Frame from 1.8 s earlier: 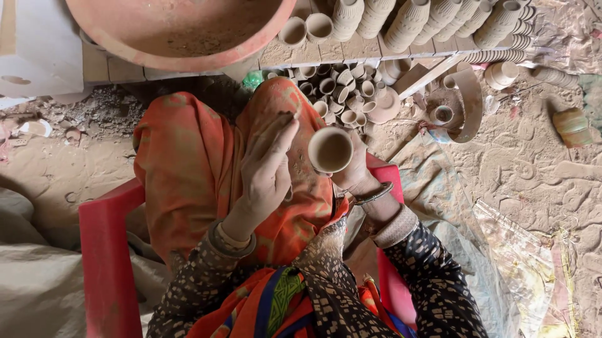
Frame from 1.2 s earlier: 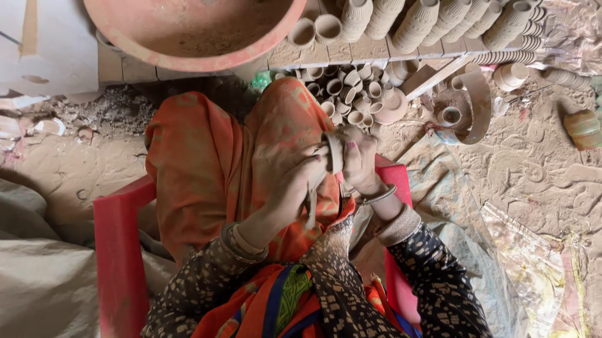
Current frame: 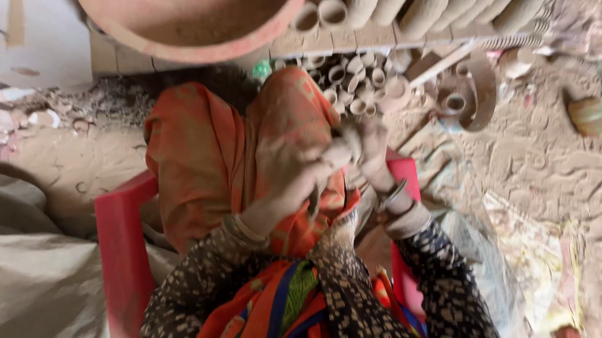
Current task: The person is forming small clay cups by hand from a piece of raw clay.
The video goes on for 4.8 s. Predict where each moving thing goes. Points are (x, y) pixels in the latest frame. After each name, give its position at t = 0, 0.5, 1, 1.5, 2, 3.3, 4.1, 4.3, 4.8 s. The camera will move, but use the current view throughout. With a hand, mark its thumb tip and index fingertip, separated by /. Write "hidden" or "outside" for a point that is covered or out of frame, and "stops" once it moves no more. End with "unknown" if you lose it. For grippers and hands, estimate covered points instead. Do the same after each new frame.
small ribbed clay cup: (350, 146) (345, 149) (339, 153) (330, 146) (340, 146) (311, 147) (322, 159) (324, 156) (329, 145)
clay-stained wiping cloth: (316, 192) (311, 124) (318, 192) (313, 192) (326, 188) (301, 187) (315, 159) (310, 197) (313, 197)
left hand: (326, 170)/(338, 156) (334, 159)/(343, 134) (334, 165)/(340, 158) (323, 159)/(323, 159) (336, 164)/(341, 156) (319, 161)/(317, 157) (331, 174)/(326, 166) (328, 164)/(329, 167) (326, 168)/(328, 171)
right hand: (358, 120)/(349, 122) (358, 113)/(324, 115) (337, 141)/(324, 137) (333, 130)/(318, 135) (348, 132)/(329, 127) (322, 138)/(312, 136) (330, 138)/(319, 148) (332, 136)/(317, 141) (326, 145)/(314, 134)

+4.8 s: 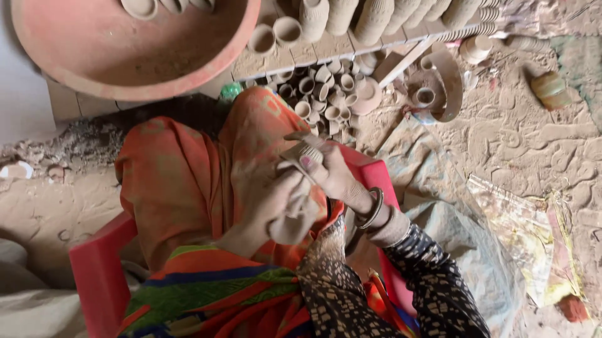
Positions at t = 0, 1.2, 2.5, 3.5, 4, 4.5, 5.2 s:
small ribbed clay cup: (303, 160) (316, 155) (320, 129) (216, 147) hidden hidden (233, 73)
clay-stained wiping cloth: (294, 212) (290, 157) (219, 146) (227, 160) hidden hidden (240, 108)
left hand: (303, 182)/(306, 184) (303, 174)/(302, 156) (246, 153)/(256, 132) (193, 131)/(239, 133) unknown
right hand: (299, 160)/(288, 150) (324, 133)/(304, 141) (296, 154)/(304, 129) (241, 203)/(245, 167) (217, 201)/(221, 168) (249, 214)/(254, 192) (248, 236)/(253, 215)

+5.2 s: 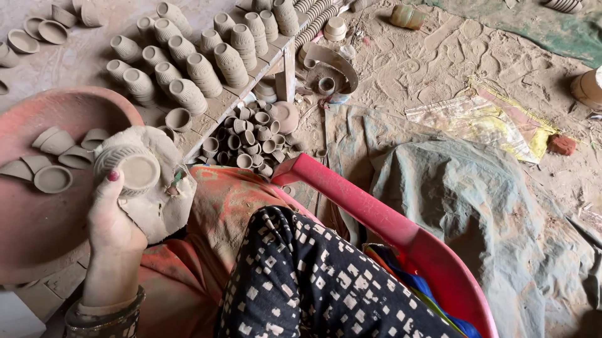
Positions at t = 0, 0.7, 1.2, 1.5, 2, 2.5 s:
small ribbed clay cup: (129, 169) (169, 208) (220, 217) (234, 213) (254, 194) hidden
clay-stained wiping cloth: (155, 188) (188, 225) (235, 244) (255, 244) (231, 180) hidden
left hand: (109, 175)/(139, 139) (150, 210)/(182, 191) (194, 219)/(217, 204) (213, 219)/(233, 208) (261, 208)/(245, 181) (265, 191)/(248, 169)
right hand: (262, 278)/(251, 258) (215, 248)/(197, 224) (234, 242)/(215, 206) (232, 225)/(232, 193) (248, 189)/(245, 203) (268, 207)/(262, 199)

